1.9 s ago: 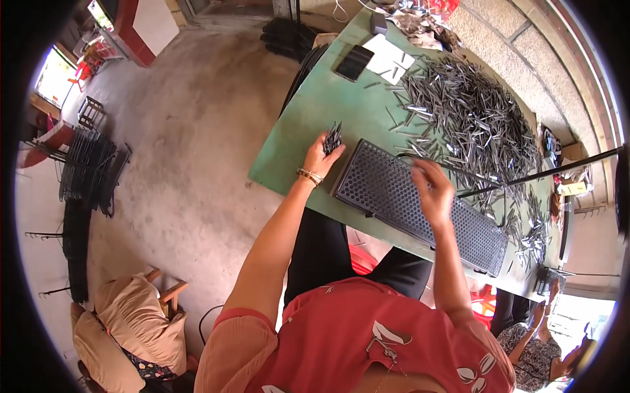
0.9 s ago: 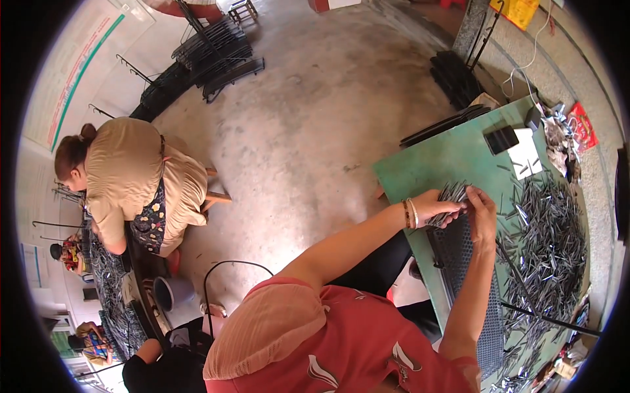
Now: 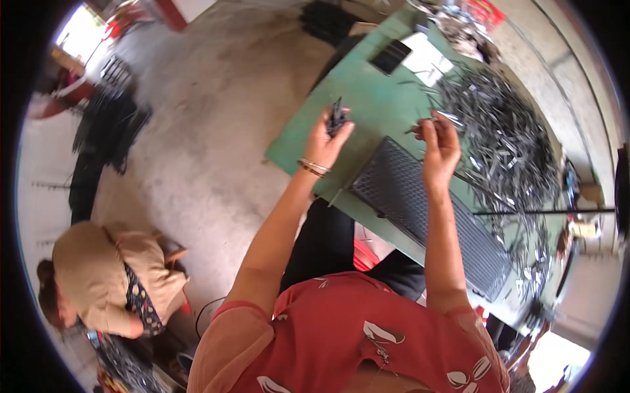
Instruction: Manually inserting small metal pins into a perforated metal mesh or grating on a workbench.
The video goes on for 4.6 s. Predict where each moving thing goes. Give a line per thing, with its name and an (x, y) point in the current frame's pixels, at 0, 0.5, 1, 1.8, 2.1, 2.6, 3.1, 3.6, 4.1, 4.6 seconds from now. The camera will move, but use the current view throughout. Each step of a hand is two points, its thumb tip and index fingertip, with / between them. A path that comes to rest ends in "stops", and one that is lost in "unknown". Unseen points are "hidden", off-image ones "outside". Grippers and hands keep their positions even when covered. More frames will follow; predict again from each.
bundle of metal pins: (336, 118) (348, 128) (353, 142) (341, 184) (332, 181) (348, 178) (371, 198) (374, 198) (386, 206) (385, 204)
left hand: (349, 125)/(343, 113) (360, 131)/(357, 123) (368, 151)/(364, 144) (332, 200)/(330, 183) (327, 195)/(322, 178) (357, 180)/(362, 175) (377, 201)/(387, 196) (385, 204)/(389, 200) (399, 215)/(403, 204) (397, 212)/(401, 204)
right hand: (429, 124)/(432, 113) (416, 132)/(417, 123) (404, 136)/(405, 127) (408, 144)/(413, 136) (405, 147)/(410, 138) (403, 148)/(405, 140) (402, 147)/(403, 138) (402, 149)/(405, 141) (412, 175)/(406, 179) (422, 171)/(413, 175)

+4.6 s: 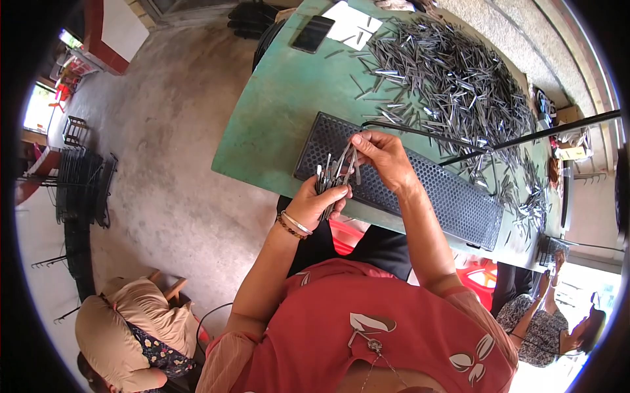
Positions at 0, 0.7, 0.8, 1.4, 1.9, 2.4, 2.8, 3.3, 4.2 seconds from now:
bundle of metal pins: (330, 183) (325, 186) (323, 185) (320, 188) (317, 188) (319, 187) (317, 194) (311, 194) (301, 195)
slim metal pin: (350, 160) (349, 143) (347, 135) hidden hidden hidden hidden hidden hidden
left hand: (344, 187)/(348, 177) (338, 187)/(343, 176) (337, 187)/(341, 177) (333, 189)/(339, 178) (332, 193)/(337, 180) (334, 188)/(338, 180) (333, 197)/(337, 191) (326, 199)/(331, 191) (313, 198)/(318, 187)
right hand: (356, 137)/(351, 143) (356, 123)/(355, 126) (351, 116)/(352, 117) (338, 119)/(341, 114) (349, 124)/(353, 117) (358, 149)/(362, 145) (361, 127)/(364, 125) (358, 123)/(351, 120) (330, 171)/(318, 162)

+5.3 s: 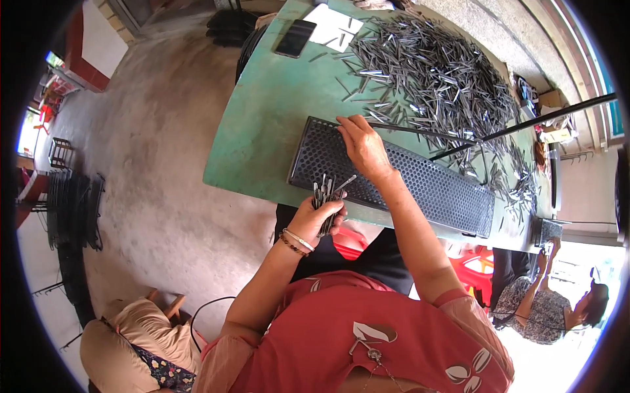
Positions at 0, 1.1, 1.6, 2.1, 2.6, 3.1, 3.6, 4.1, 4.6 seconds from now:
bundle of metal pins: (327, 200) (337, 207) (336, 196) (339, 199) (334, 202) (338, 213) stops
left hand: (339, 201)/(344, 198) (352, 210)/(355, 205) (348, 199)/(352, 190) (352, 202)/(356, 195) (346, 203)/(351, 196) (349, 217)/(353, 213) (347, 213)/(350, 208) (348, 211)/(349, 206) (351, 208)/(350, 207)
right hand: (343, 130)/(342, 120) (344, 130)/(346, 121) (345, 172)/(343, 173) (369, 129)/(364, 128) (357, 127)/(358, 121) (350, 130)/(353, 124) (350, 143)/(355, 135) (361, 134)/(366, 123) (356, 134)/(359, 125)

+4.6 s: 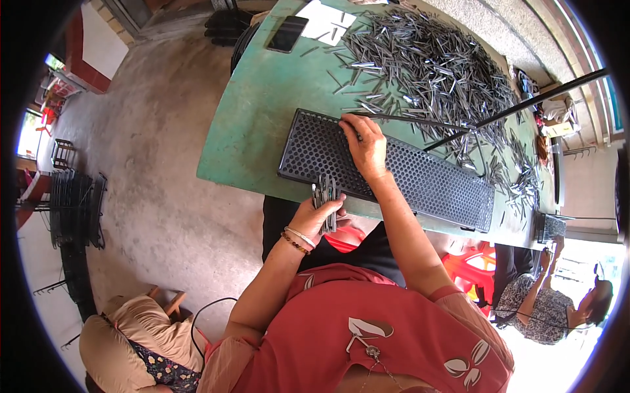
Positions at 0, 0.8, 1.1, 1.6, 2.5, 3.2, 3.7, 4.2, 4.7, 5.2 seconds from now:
bundle of metal pins: (326, 200) (330, 191) (331, 191) (333, 201) (342, 197) (339, 204) (349, 199) (342, 209) (270, 178) (262, 178)
left hand: (340, 199)/(341, 199) (343, 195)/(346, 189) (347, 194)/(350, 191) (345, 201)/(346, 203) (353, 202)/(357, 196) (351, 204)/(354, 203) (358, 205)/(361, 203) (354, 211)/(357, 209) (286, 174)/(285, 170) (276, 175)/(274, 171)
right hand: (346, 125)/(348, 116) (341, 171)/(338, 171) (358, 134)/(359, 126) (352, 124)/(357, 117) (349, 168)/(346, 167) (354, 130)/(358, 124) (349, 169)/(348, 173) (371, 126)/(371, 121) (359, 131)/(359, 123) (383, 161)/(386, 154)

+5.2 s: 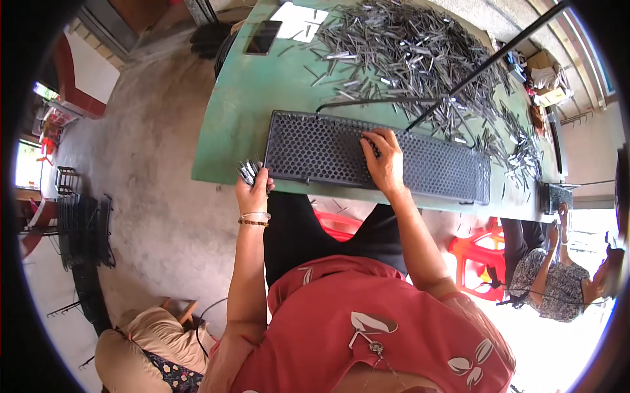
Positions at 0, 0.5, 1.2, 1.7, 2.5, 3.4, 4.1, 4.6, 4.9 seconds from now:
bundle of metal pins: (251, 173) (282, 202) (327, 198) (335, 200) (336, 203) (336, 202) (337, 194) (335, 186) (335, 191)
left hand: (264, 168)/(262, 165) (292, 196)/(293, 189) (338, 191)/(342, 189) (343, 194)/(350, 193) (348, 202)/(350, 198) (347, 200)/(350, 199) (349, 193)/(354, 190) (344, 185)/(349, 184) (341, 186)/(348, 188)
right hand: (366, 142)/(368, 135) (342, 168)/(339, 164) (341, 179)/(339, 182) (343, 121)/(347, 107) (337, 131)/(340, 123) (352, 123)/(354, 115) (346, 174)/(347, 174) (352, 163)/(351, 166) (363, 146)/(360, 150)

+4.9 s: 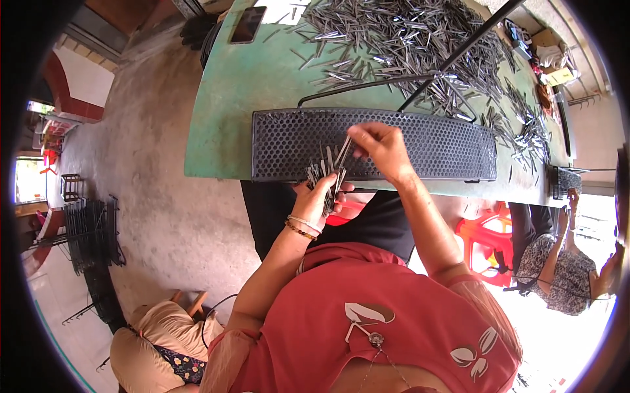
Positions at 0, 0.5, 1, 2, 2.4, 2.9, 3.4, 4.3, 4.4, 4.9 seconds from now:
bundle of metal pins: (326, 180) (325, 183) (323, 189) (302, 183) (289, 184) (287, 181) (285, 181) (287, 183) (284, 183) (288, 187)
left hand: (332, 174)/(340, 175) (336, 178)/(342, 182) (333, 188)/(340, 192) (312, 182)/(320, 183) (299, 180)/(308, 183) (296, 181)/(306, 181) (293, 182)/(303, 182) stops
right hand: (352, 131)/(351, 135) (353, 105)/(352, 99) (354, 106)/(354, 101) (349, 161)/(334, 150) (349, 162)/(335, 153) (271, 105)/(268, 99) (264, 120)/(257, 114) (270, 121)/(260, 115) (281, 123)/(269, 115) (342, 185)/(331, 175)

